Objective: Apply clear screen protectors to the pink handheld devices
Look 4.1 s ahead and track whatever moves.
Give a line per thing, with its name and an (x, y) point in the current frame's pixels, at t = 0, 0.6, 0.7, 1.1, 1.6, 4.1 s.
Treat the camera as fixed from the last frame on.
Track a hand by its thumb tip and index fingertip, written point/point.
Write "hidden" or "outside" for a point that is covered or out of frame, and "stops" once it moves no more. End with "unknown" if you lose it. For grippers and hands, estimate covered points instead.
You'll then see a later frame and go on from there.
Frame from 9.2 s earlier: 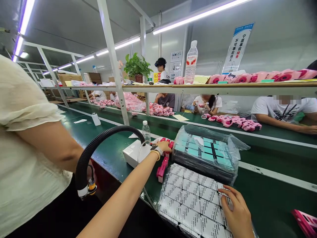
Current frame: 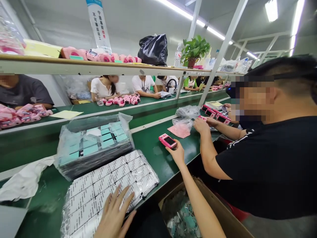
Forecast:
pink handheld device: (168, 141) (203, 168) (214, 172) (225, 181) (245, 193) (135, 196)
left hand: (132, 203)/(141, 188) (159, 153)/(157, 149) (160, 153)/(158, 151) (160, 149)/(157, 144) (162, 144)/(160, 143) outside
right hand: (169, 142)/(172, 140) (202, 178)/(211, 167) (214, 183)/(224, 172) (225, 191)/(235, 182) (244, 203)/(256, 195) (143, 224)/(152, 179)

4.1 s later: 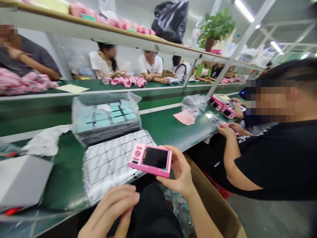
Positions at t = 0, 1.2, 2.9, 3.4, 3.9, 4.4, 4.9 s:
pink handheld device: (151, 159) (119, 172) hidden hidden (177, 195) (100, 179) (105, 165)
left hand: (121, 204)/(133, 200) (116, 178)/(119, 184) (181, 157)/(179, 158) unknown
right hand: (157, 179)/(165, 148) (132, 184)/(123, 155) unknown

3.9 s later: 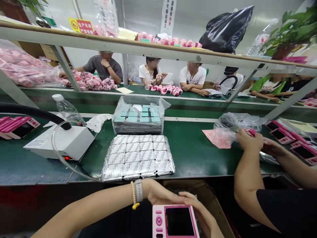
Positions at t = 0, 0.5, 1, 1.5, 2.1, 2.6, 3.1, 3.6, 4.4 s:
pink handheld device: (174, 221) (114, 161) (121, 152) (123, 153) (128, 159) (134, 167) (133, 166) (130, 176) (127, 177)
screen protector with printed white backing: hidden hidden hidden hidden (151, 145) (143, 155) (140, 159) (135, 164) (134, 174)
left hand: (188, 206)/(184, 222) (121, 145)/(126, 147) (127, 138)/(127, 141) (129, 138)/(129, 143) (136, 144)/(137, 148) (141, 150)/(140, 151) (140, 151)/(137, 148) (131, 150)/(134, 150) (136, 160)/(135, 157)
right hand: (177, 222)/(178, 195) (144, 150)/(143, 144) (142, 150)/(143, 146) (142, 150)/(141, 146) (160, 148)/(157, 146) (151, 166)/(145, 160) (144, 166)/(139, 162) (141, 169)/(136, 164) (139, 178)/(136, 178)

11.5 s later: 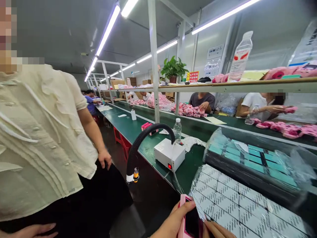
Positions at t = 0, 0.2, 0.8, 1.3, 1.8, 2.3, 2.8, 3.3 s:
pink handheld device: (190, 219) (196, 225) (222, 209) (230, 209) (232, 204) (238, 210) outside outside
screen protector with printed white backing: hidden (207, 208) (240, 204) (248, 208) (253, 204) (275, 222) outside hidden
left hand: (193, 201)/(193, 201) (202, 199)/(199, 200) (239, 196)/(227, 184) (250, 202)/(245, 190) (255, 203)/(251, 189) (265, 215)/(259, 197) outside outside

